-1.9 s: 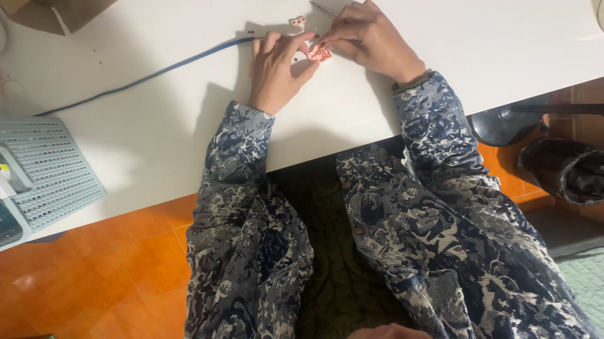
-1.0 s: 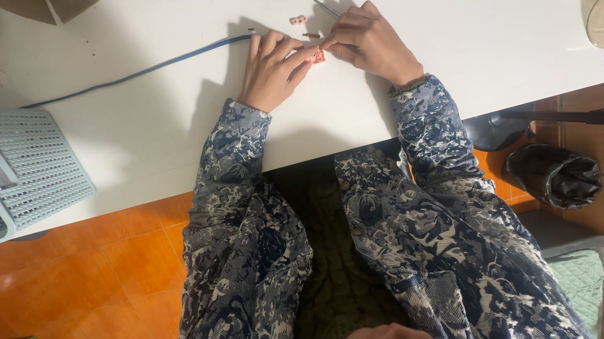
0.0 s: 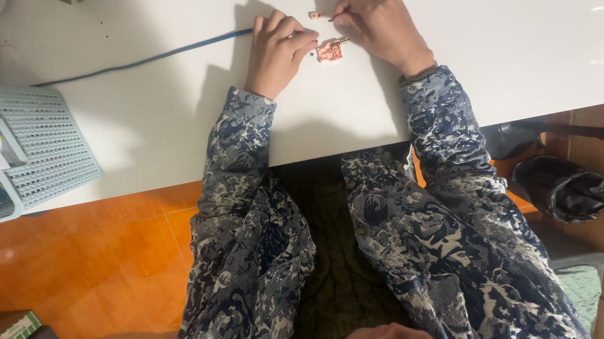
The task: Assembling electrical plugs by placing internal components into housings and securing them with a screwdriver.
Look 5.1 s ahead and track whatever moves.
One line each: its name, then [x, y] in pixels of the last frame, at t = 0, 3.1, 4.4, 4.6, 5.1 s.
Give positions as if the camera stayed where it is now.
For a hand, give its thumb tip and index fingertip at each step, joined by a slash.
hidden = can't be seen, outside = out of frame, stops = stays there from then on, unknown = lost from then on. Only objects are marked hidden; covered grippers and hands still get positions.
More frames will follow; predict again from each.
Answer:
brass plug pin: [332, 19] [285, 11] [313, 12] [316, 16] [320, 22]
left hand: [315, 42]/[316, 39] [272, 7]/[279, 2] [305, 13]/outside [309, 16]/outside [314, 20]/outside
right hand: [336, 18]/[337, 17] outside [321, 20]/[316, 9] [320, 23]/[316, 14] [324, 27]/[320, 18]

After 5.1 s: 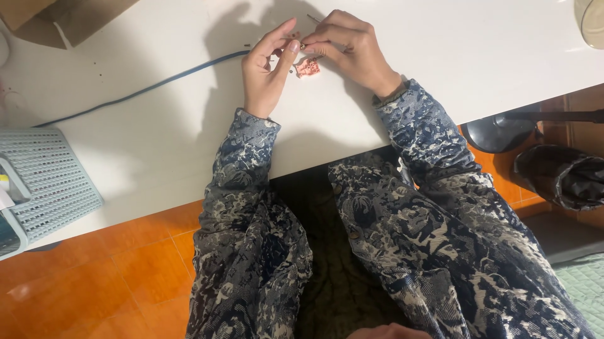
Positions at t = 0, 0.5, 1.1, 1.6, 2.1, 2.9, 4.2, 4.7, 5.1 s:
brass plug pin: [302, 45] [311, 57] [317, 63] [314, 63] [318, 64] [324, 70] hidden [317, 64] [315, 65]
small pink pin retainer: [291, 34] [291, 34] [291, 34] [291, 34] [291, 34] [294, 37] [305, 62] stops
left hand: [296, 44]/[293, 23] [305, 62]/[299, 39] [309, 68]/[307, 63] [306, 76]/[301, 53] [286, 73]/[279, 59] [275, 51]/[270, 44] [264, 52]/[260, 51] [292, 69]/[287, 68] [291, 69]/[283, 67]
right hand: [307, 50]/[302, 42] [313, 61]/[313, 54] [323, 68]/[313, 62] [323, 69]/[315, 66] [315, 75]/[310, 49] [298, 38]/[302, 30] [309, 74]/[306, 55] stops

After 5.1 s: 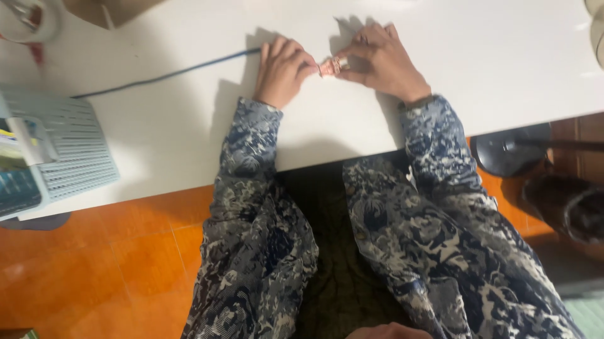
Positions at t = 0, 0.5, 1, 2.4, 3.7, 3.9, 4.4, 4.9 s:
pink plug housing base: [328, 67] [325, 68] [324, 70] [321, 70] [323, 64] [325, 63] [325, 60] [276, 21]
pink plug cover: [283, 79] [283, 79] [299, 68] [320, 68] [323, 61] [325, 59] [324, 57] [273, 19]
brass plug pin: [341, 60] [339, 61] [339, 64] hidden [339, 55] [341, 56] [341, 53] [285, 10]
brass plug pin: [342, 68] [340, 70] [339, 71] hidden hidden hidden [342, 63] [291, 21]
small metal nut: [317, 69] [294, 69] stops
left hand: [318, 70]/[310, 67] [290, 71]/[285, 56] [294, 81]/[287, 74] [330, 80]/[323, 60] [325, 73]/[322, 45] [326, 73]/[319, 41] [325, 69]/[319, 37] [274, 36]/[273, 22]
right hand: [338, 79]/[340, 58] [332, 77]/[334, 58] [332, 82]/[334, 61] [344, 74]/[340, 53] [331, 74]/[329, 50] [332, 72]/[331, 51] [332, 70]/[332, 49] [302, 72]/[301, 63]

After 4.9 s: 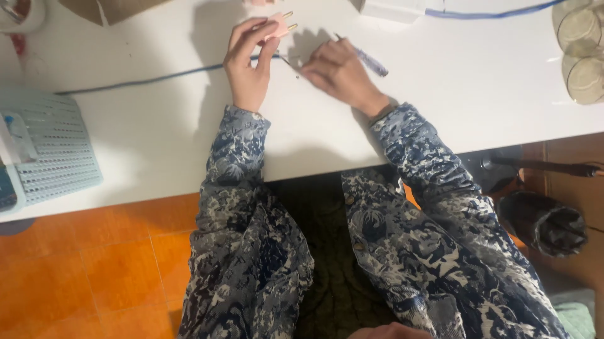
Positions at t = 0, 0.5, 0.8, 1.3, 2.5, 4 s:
pink plug housing base: [277, 26] [267, 31] [269, 32] [283, 45] [227, 22] [290, 38]
pink plug cover: [277, 25] [267, 30] [269, 31] [283, 43] [229, 22] [292, 38]
brass plug pin: [288, 15] [281, 14] [282, 18] [295, 32] hidden hidden
brass plug pin: [293, 26] [286, 26] [287, 29] [299, 41] hidden hidden
small metal nut: [297, 77] [294, 78] [294, 77] [308, 47] hidden hidden
small metal screw: hidden hidden hidden hidden [269, 59] [305, 39]
left hand: [275, 41]/[275, 28] [267, 41]/[256, 22] [270, 44]/[258, 25] [283, 56]/[272, 35] [214, 25]/[220, 11] [293, 51]/[290, 40]
right hand: [302, 78]/[301, 69] [297, 84]/[297, 75] [296, 82]/[300, 74] [306, 55]/[308, 51] [267, 57]/[269, 56] [304, 43]/[310, 39]

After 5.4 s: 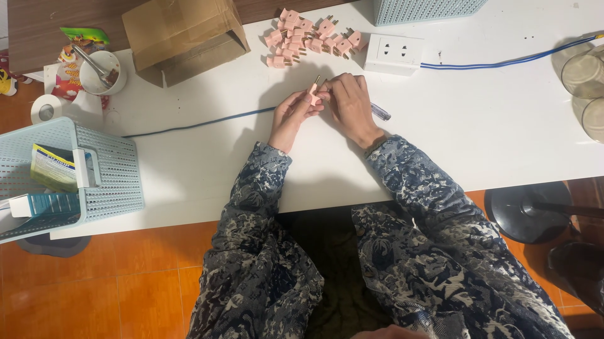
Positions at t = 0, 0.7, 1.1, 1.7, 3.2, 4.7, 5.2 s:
pink plug housing base: [312, 95] [313, 95] [314, 96] [299, 84] [298, 81] [301, 85] [301, 85]
pink plug cover: [314, 95] [315, 95] [315, 96] [300, 83] [299, 81] [303, 85] [303, 85]
clear-handled screwdriver: [379, 111] [379, 111] [379, 111] hidden [329, 86] [328, 91] [334, 93]
left hand: [311, 96]/[316, 92] [311, 97]/[317, 92] [312, 99]/[317, 94] [297, 91]/[299, 84] [298, 90]/[295, 79] [304, 95]/[298, 86] [305, 95]/[297, 87]
right hand: [318, 95]/[324, 91] [317, 96]/[322, 92] [316, 95]/[323, 88] [331, 92]/[335, 82] [333, 91]/[330, 84] [329, 93]/[331, 90] [327, 97]/[331, 88]

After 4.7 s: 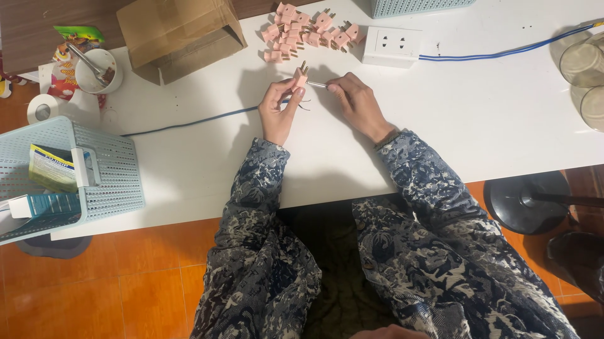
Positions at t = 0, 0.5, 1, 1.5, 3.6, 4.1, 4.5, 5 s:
clear-handled screwdriver: [326, 86] [333, 88] [331, 90] [319, 92] [339, 102] stops
brown paper bag: [180, 35] [180, 35] [180, 35] hidden [198, 69] [208, 69] [211, 49] [206, 42]
left hand: [302, 90]/[295, 82] [302, 91]/[295, 83] [301, 91]/[294, 82] [296, 89]/[293, 83] [181, 59]/[180, 71] [177, 64]/[183, 65] [183, 59]/[171, 21] [175, 46]/[174, 31]
right hand: [327, 88]/[329, 85] [325, 92]/[329, 83] [326, 93]/[331, 87] [324, 93]/[323, 102] unknown

